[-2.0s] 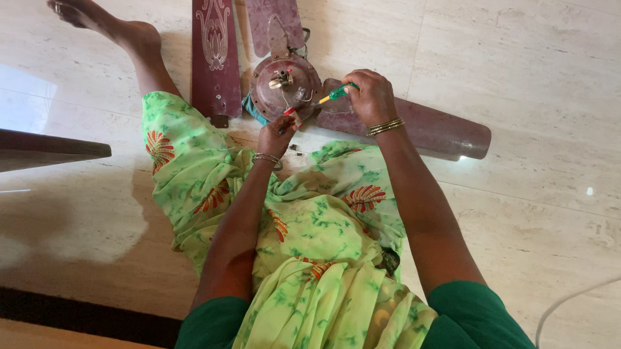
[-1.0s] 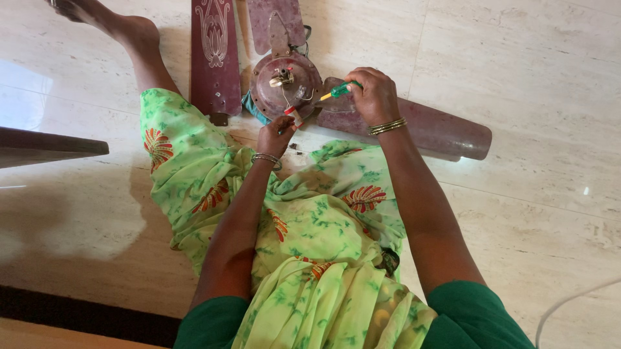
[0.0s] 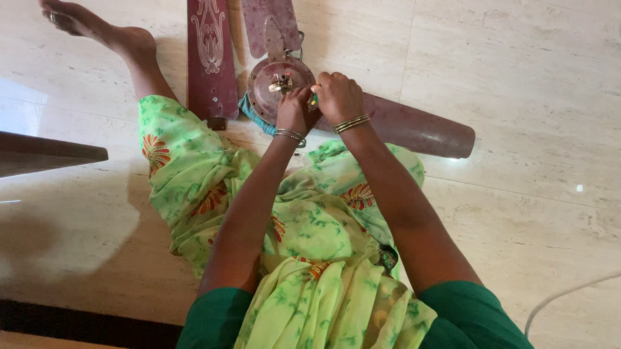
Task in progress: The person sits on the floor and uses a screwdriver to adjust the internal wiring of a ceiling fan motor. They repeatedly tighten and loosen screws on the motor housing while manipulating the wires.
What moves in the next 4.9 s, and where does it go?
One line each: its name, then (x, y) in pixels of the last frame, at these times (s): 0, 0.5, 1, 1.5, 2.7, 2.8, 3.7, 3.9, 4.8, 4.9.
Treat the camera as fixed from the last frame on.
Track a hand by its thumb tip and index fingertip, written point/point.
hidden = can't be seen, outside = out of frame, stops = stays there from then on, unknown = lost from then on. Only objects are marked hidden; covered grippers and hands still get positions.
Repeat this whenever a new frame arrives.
green and yellow screwdriver: (313, 101) (316, 96) (315, 100) (317, 97) (317, 100) (316, 101) (247, 153) (207, 159) (199, 176) (196, 177)
small dark screw: (289, 149) (289, 149) (289, 149) (289, 149) (289, 149) (289, 149) (289, 149) (289, 149) (280, 155) (279, 158)
left hand: (320, 105)/(314, 87) (318, 101)/(314, 91) (318, 95)/(317, 84) (322, 100)/(320, 87) (319, 105)/(323, 88) (320, 104)/(323, 90) (255, 148)/(262, 139) (209, 148)/(220, 148) (208, 174)/(210, 173) (206, 176)/(209, 175)
right hand: (313, 87)/(324, 86) (323, 95)/(316, 83) (310, 89)/(324, 83) (318, 101)/(323, 89) (315, 99)/(328, 90) (316, 97)/(330, 91) (287, 147)/(282, 145) (292, 143)/(289, 143) (283, 164)/(283, 161) (282, 167)/(279, 163)

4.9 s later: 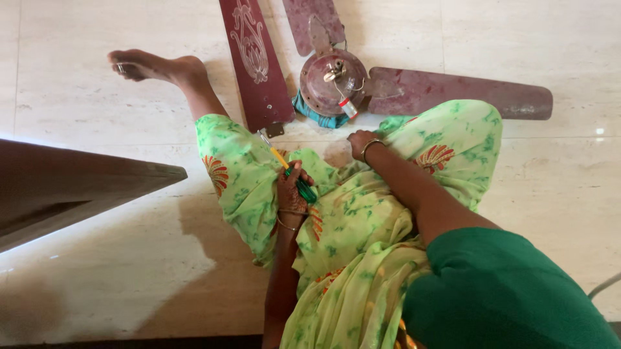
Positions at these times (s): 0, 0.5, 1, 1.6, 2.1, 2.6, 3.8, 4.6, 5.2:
green and yellow screwdriver: (288, 168) (292, 166) (297, 159) (301, 159) (303, 157) stops
small dark screw: (349, 139) (365, 97) (362, 79) (361, 83) (360, 83) stops
left hand: (297, 165)/(299, 164) (302, 161)/(303, 159) (309, 159)/(307, 159) (313, 159)/(311, 159) (315, 158)/(313, 158) stops
right hand: (356, 146)/(352, 143) (368, 97)/(366, 92) (365, 76)/(363, 71) (367, 80)/(363, 76) (367, 80)/(362, 78) stops

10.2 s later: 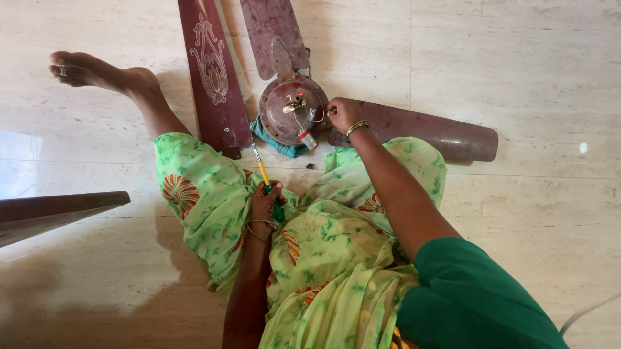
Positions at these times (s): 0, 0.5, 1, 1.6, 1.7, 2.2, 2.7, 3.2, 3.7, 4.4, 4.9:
right hand: (331, 112)/(330, 109) (332, 110)/(328, 107) (332, 111)/(328, 107) (329, 113)/(326, 108) (328, 111)/(325, 108) (326, 113)/(327, 111) (325, 117)/(329, 111) (338, 128)/(338, 118) (351, 107)/(351, 103) (324, 103)/(323, 95) (328, 97)/(324, 93)

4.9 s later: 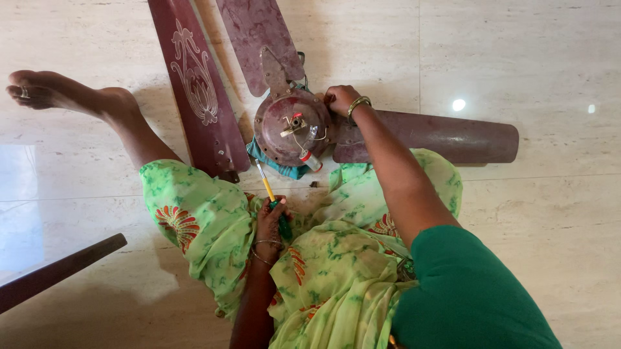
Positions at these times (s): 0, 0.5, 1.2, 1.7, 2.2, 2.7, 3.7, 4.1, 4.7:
small dark screw: hidden hidden hidden hidden hidden hidden hidden (330, 153) (324, 110)
right hand: (328, 104)/(324, 99) (322, 112)/(329, 124) (348, 102)/(352, 101) (338, 177)/(332, 161) (338, 159)/(345, 139) (336, 111)/(340, 102) (348, 144)/(350, 128) (333, 153)/(335, 150) (326, 110)/(323, 107)

